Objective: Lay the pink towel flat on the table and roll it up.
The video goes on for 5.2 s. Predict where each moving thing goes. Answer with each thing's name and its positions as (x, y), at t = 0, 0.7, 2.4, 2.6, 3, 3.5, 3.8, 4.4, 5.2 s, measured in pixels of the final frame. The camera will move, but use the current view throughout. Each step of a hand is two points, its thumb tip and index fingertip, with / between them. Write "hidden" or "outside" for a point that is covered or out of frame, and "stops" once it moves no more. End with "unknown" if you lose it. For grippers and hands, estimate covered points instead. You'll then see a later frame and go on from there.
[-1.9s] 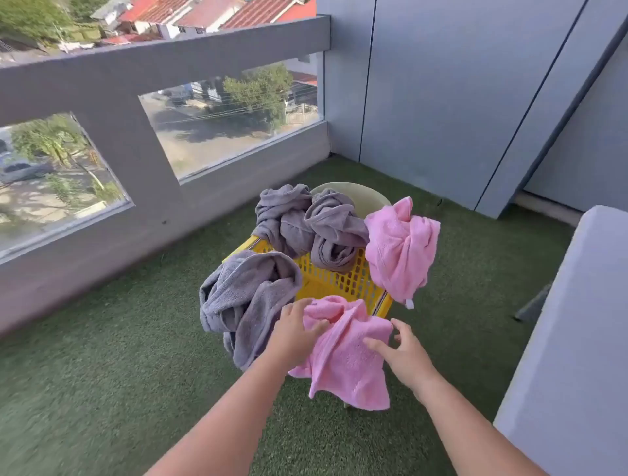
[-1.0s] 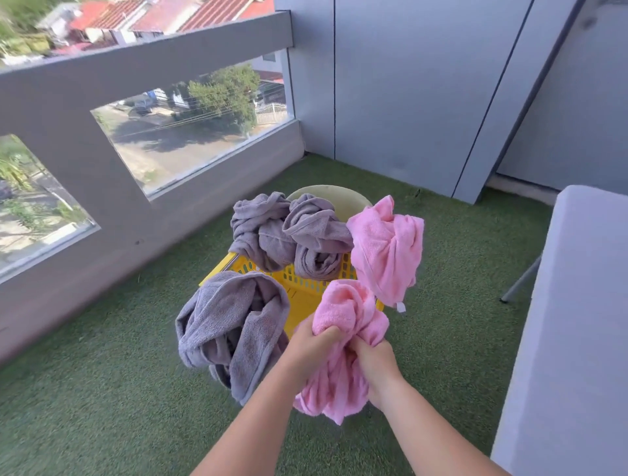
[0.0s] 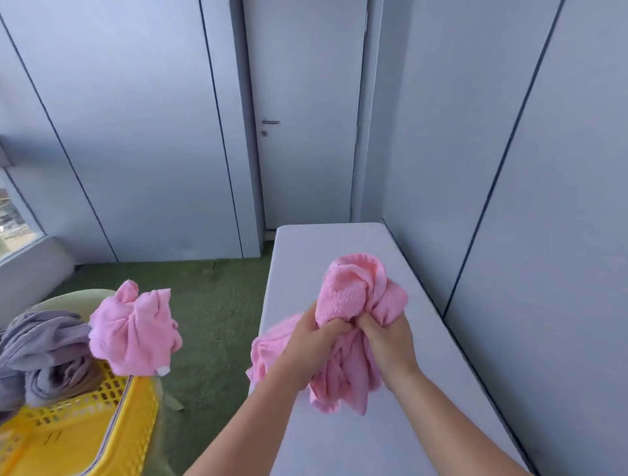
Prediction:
large pink bath towel: (343, 334) (418, 384) (390, 322) (367, 164) (357, 179) (354, 283) (357, 317) (364, 358) (360, 347)
left hand: (346, 328)/(346, 310) (413, 351)/(390, 341) (372, 268)/(380, 273) (293, 150)/(296, 148) (251, 164)/(261, 164) (260, 337)/(259, 331) (247, 431)/(243, 426) outside outside/(367, 440)
right hand: (353, 316)/(359, 302) (417, 363)/(407, 351) (421, 300)/(423, 304) (447, 149)/(447, 149) (481, 158)/(476, 159) (494, 328)/(472, 313) (515, 407)/(491, 380) outside outside/(381, 446)

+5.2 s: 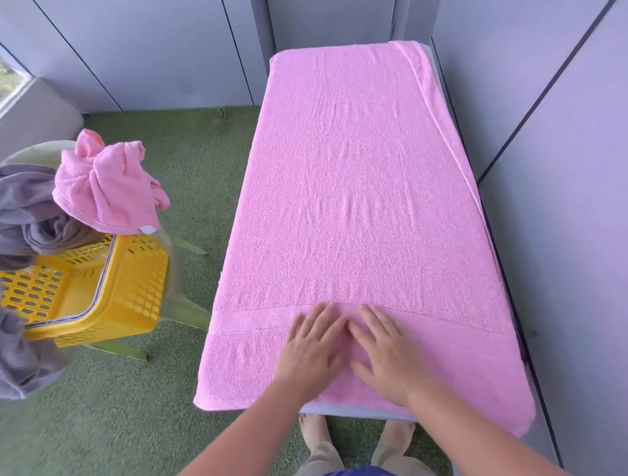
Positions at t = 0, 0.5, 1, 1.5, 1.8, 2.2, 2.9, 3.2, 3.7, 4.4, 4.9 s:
left hand: (340, 347)/(341, 315) (340, 282)/(338, 254) (262, 264)/(256, 245) (291, 233)/(291, 214) (282, 246)/(273, 229) (291, 324)/(296, 297) (326, 255)/(325, 233) (383, 211)/(379, 192) (399, 177)/(394, 157) (367, 154)/(361, 140) (384, 135)/(381, 121)
right hand: (356, 358)/(355, 321) (363, 292)/(366, 261) (447, 259)/(457, 247) (427, 232)/(433, 214) (420, 251)/(428, 235) (412, 326)/(412, 295) (436, 276)/(443, 250) (439, 219)/(444, 202) (430, 184)/(432, 170) (467, 158)/(481, 151) (419, 140)/(426, 128)

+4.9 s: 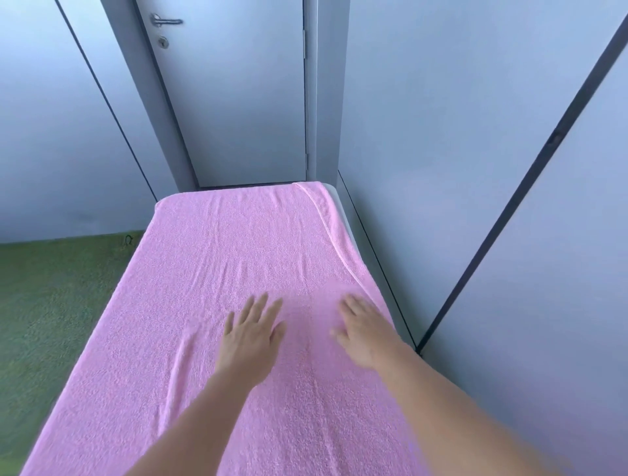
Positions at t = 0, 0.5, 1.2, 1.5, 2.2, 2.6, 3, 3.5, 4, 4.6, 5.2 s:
large pink bath towel: (247, 334) (247, 334) (247, 334) (247, 334) (247, 334) (247, 334) (247, 334) (247, 334) outside outside outside
left hand: (281, 322)/(277, 296) (284, 330)/(286, 303) (388, 326)/(397, 319) (401, 327)/(417, 310) (190, 349)/(189, 327) (210, 389)/(209, 353) outside outside unknown
right hand: (330, 327)/(340, 296) (300, 326)/(304, 296) (420, 371)/(410, 378) (440, 370)/(435, 348) (325, 331)/(333, 299) (285, 394)/(298, 359) outside outside unknown

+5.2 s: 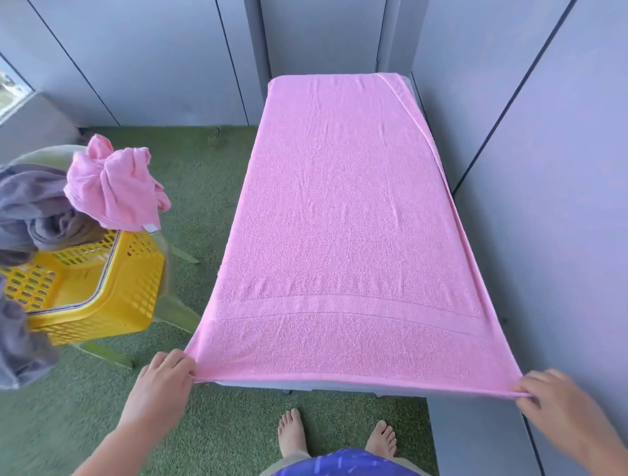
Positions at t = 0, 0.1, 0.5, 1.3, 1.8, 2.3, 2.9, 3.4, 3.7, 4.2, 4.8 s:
large pink bath towel: (348, 236) (348, 236) (345, 234) (347, 231) (344, 223) (344, 220) (342, 212) (342, 210) (342, 205) (342, 205) (346, 202)
left hand: (182, 378)/(190, 380) (181, 379)/(187, 385) (184, 363)/(192, 363) (214, 361)/(219, 356) (214, 320)/(218, 317) (213, 341)/(214, 335) (217, 325)/(222, 312) (221, 326)/(219, 319) (220, 297)/(226, 292) (220, 296)/(225, 295) (230, 296)/(235, 281)
right hand: (535, 426)/(511, 402) (534, 423)/(518, 408) (521, 377)/(517, 385) (478, 378)/(466, 366) (468, 331)/(467, 332) (469, 349)/(473, 356) (469, 324)/(465, 322) (459, 316)/(472, 328) (461, 301)/(452, 298) (455, 312)/(452, 312) (457, 303)/(444, 286)

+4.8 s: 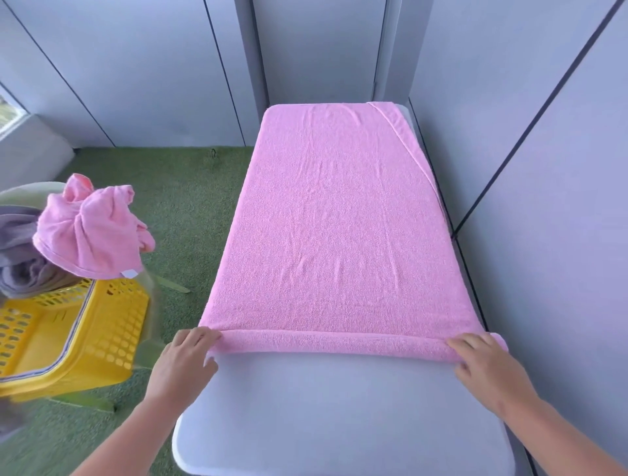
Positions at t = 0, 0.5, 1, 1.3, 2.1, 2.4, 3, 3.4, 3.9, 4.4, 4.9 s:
large pink bath towel: (341, 240) (339, 241) (335, 238) (337, 239) (338, 234) (339, 232) (338, 234) (340, 227) (339, 237) (339, 233) (339, 241)
left hand: (208, 366)/(215, 346) (208, 350)/(213, 349) (212, 354)/(215, 347) (213, 337)/(218, 337) (224, 326)/(214, 342) (222, 324)/(227, 322) (226, 324)/(223, 332) (223, 335)/(229, 318) (222, 330)/(215, 340) (223, 337)/(227, 327) (222, 331)/(224, 327)
right hand: (466, 373)/(450, 352) (465, 354)/(463, 360) (466, 365)/(463, 365) (463, 341)/(461, 350) (449, 329)/(454, 345) (451, 345)/(438, 330) (453, 333)/(444, 333) (457, 341)/(442, 321) (450, 333)/(455, 348) (452, 343)/(441, 333) (454, 337)/(446, 329)

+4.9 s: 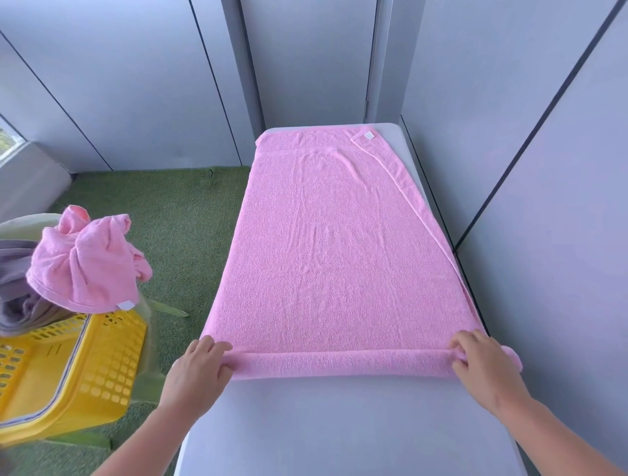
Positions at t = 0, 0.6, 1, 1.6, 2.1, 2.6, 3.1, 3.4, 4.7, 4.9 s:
large pink bath towel: (339, 267) (339, 262) (339, 271) (339, 268) (339, 269) (340, 276) (339, 275) (338, 275) (338, 303) (340, 303)
left hand: (222, 366)/(224, 361) (226, 367)/(227, 364) (226, 362)/(224, 367) (226, 370)/(226, 367) (226, 353)/(228, 357) (227, 369)/(220, 378) (228, 366)/(232, 361) (231, 372)/(233, 363) (231, 397)/(229, 397) (253, 410)/(254, 382)
right hand: (463, 364)/(454, 356) (459, 369)/(456, 370) (461, 357)/(455, 364) (461, 371)/(467, 378) (466, 359)/(454, 353) (461, 362)/(471, 368) (465, 366)/(453, 359) (460, 370)/(449, 362) (464, 378)/(466, 388) (449, 391)/(448, 386)

